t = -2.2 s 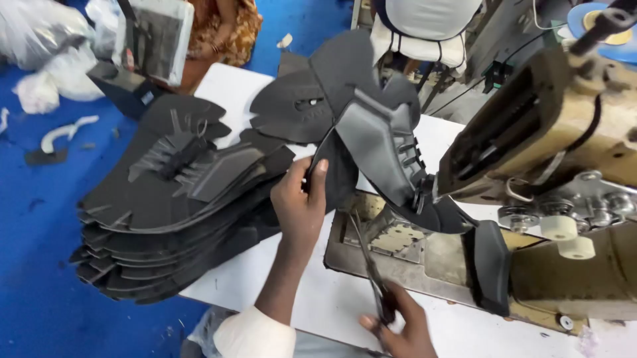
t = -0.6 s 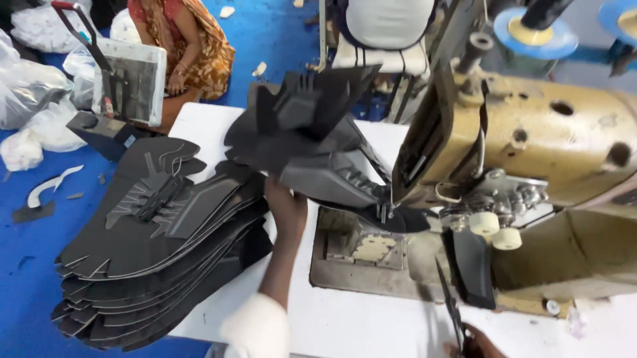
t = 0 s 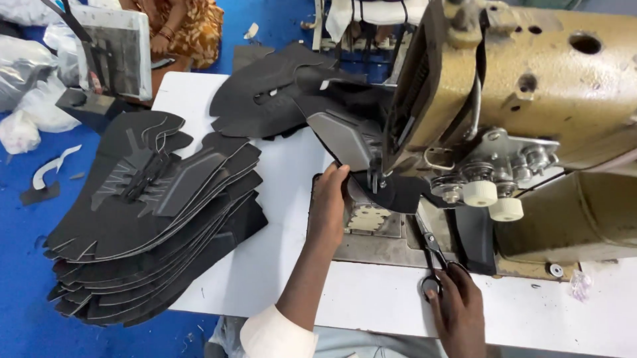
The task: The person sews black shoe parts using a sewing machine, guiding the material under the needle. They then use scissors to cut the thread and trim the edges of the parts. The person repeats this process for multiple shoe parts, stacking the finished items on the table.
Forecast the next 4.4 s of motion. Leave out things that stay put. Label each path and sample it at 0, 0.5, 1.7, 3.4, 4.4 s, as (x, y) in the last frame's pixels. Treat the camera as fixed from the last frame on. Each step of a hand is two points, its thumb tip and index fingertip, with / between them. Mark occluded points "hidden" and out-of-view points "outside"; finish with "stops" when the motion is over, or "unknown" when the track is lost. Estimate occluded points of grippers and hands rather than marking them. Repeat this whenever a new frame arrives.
black shoe upper: (358, 149) (347, 163) stops
black shoe upper: (144, 179) (144, 179) (144, 179) hidden (324, 319)
gray shoe side panel: (478, 239) (478, 239) (478, 239) (423, 266) (289, 286)
left hand: (343, 172)/(342, 165) (314, 225)/(315, 213) (219, 204)/(203, 175) unknown
right hand: (433, 296)/(441, 275) (446, 282)/(461, 258) (411, 264)/(414, 244) (438, 261)/(445, 241) (296, 299)/(302, 268)

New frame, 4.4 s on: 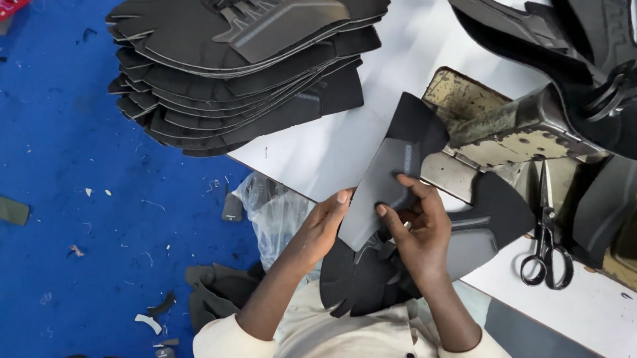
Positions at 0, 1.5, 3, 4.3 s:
black shoe upper: (403, 239) (417, 242) (464, 181) (447, 134)
gray shoe side panel: (378, 191) (396, 201) (542, 166) (521, 98)
left hand: (344, 193)/(361, 189) (362, 225)/(365, 196) (538, 154)/(553, 148) (515, 91)/(540, 84)
right hand: (381, 208)/(401, 177) (417, 205)/(466, 158) (586, 211)/(586, 174) (532, 188)/(560, 127)

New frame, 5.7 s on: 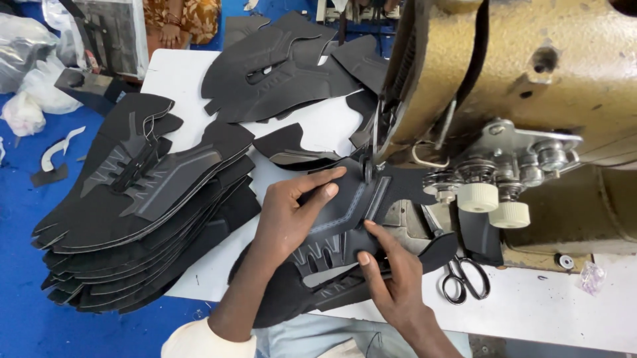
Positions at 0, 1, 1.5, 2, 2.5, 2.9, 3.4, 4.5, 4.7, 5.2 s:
black-handled metal scissors: (451, 261) (451, 261) (451, 261) (451, 261) (451, 261) (458, 251) (386, 296) (465, 313) (474, 280) (523, 295)
black shoe upper: (299, 151) (299, 151) (299, 151) (299, 151) (299, 151) (299, 151) (264, 178) (314, 16) (363, 57) (363, 57)
black shoe upper: (333, 254) (348, 244) (356, 227) (371, 207) (383, 200) (386, 204) (375, 206) (375, 206) (375, 206) (390, 216)
gray shoe side panel: (336, 204) (337, 193) (338, 187) (339, 179) (344, 171) (352, 181) (346, 193) (346, 193) (346, 193) (358, 183)
left hand: (337, 189)/(341, 171) (330, 201)/(336, 175) (334, 190)/(336, 167) (350, 211)/(341, 183) (357, 202)/(343, 174) (343, 203)/(331, 178) (311, 152)/(308, 139) (212, 72)/(212, 77) (278, 165)/(269, 149) (356, 208)/(339, 171)
right hand: (362, 253)/(370, 225) (383, 229)/(387, 204) (385, 220)/(387, 197) (402, 190)/(392, 169) (435, 215)/(439, 202) (463, 286)/(474, 256) (397, 306)/(395, 293) (462, 310)/(484, 294) (483, 320)/(495, 291) (438, 279)/(408, 269)

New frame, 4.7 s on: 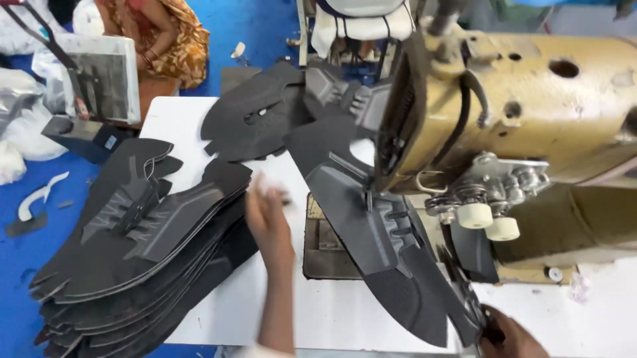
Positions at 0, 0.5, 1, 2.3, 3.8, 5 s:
black-handled metal scissors: (466, 293) (516, 296) (516, 296) (516, 296) (447, 275) (442, 274)
black shoe upper: (383, 229) (387, 230) (421, 229) (403, 214) (358, 169) (349, 171)
black shoe upper: (134, 214) (134, 214) (134, 214) (134, 214) (134, 214) (163, 263)
gray shoe side panel: (348, 214) (355, 201) (354, 201) (349, 162) (329, 161) (340, 168)
left hand: (276, 188)/(266, 173) (353, 226)/(334, 192) (363, 247)/(332, 214) (359, 212)/(336, 183) (356, 191)/(359, 174) (213, 328)/(206, 295)
right hand: (477, 335)/(485, 304) (433, 294)/(403, 286) (435, 294)/(441, 280) (433, 260)/(439, 249) (454, 313)/(456, 287) (462, 284)/(463, 266)

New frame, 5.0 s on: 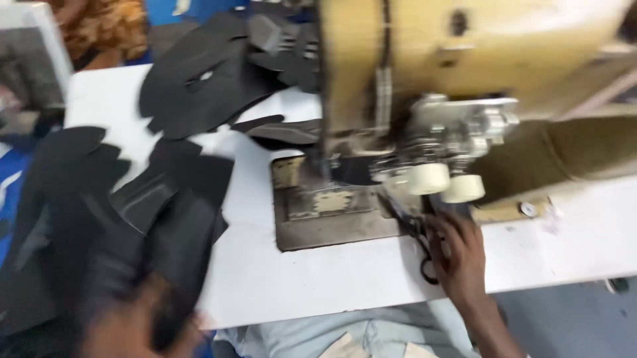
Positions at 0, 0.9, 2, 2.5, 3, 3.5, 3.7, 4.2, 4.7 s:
black shoe upper: (129, 259) (305, 291) (299, 315) (298, 304) stops
gray shoe side panel: (453, 209) (438, 190) (230, 300) (225, 293) (226, 290) (245, 283) (248, 280) (253, 282) (247, 286)
left hand: (189, 315)/(176, 284) (261, 319)/(212, 307) (222, 320)/(257, 295) (218, 321)/(254, 294) (254, 315)/(257, 291) (259, 323)/(259, 294) (259, 321)/(258, 294) stops
right hand: (434, 233)/(434, 215) (429, 188)/(444, 162) (282, 298)/(274, 276) (269, 301)/(269, 275) (263, 303)/(262, 278) (302, 252)/(309, 209) (289, 259)/(294, 208) (291, 262)/(299, 208) (288, 280)/(299, 219)

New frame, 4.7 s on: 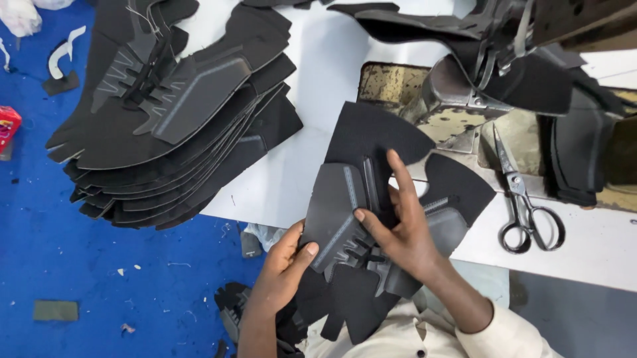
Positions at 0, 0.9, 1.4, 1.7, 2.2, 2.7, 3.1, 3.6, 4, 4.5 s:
black shoe upper: (458, 45) (458, 45) (458, 45) (458, 45) (458, 45) (450, 43) (432, 32) stops
black shoe upper: (368, 244) (379, 249) (381, 262) (386, 255) (388, 258) (394, 259) (407, 255) (380, 235) (360, 182) (361, 142)
gray shoe side panel: (333, 212) (352, 210) (345, 222) (351, 216) (362, 215) (368, 220) (398, 220) (402, 208) (412, 145) (411, 109)
left hand: (316, 243)/(320, 219) (344, 212)/(339, 204) (335, 224)/(326, 213) (347, 214)/(341, 207) (356, 217)/(350, 211) (358, 218)/(351, 215) (389, 217)/(381, 208) (397, 200)/(386, 185) (429, 135)/(453, 101) (415, 102)/(445, 82)
right hand: (360, 216)/(392, 153) (377, 236)/(386, 192) unknown

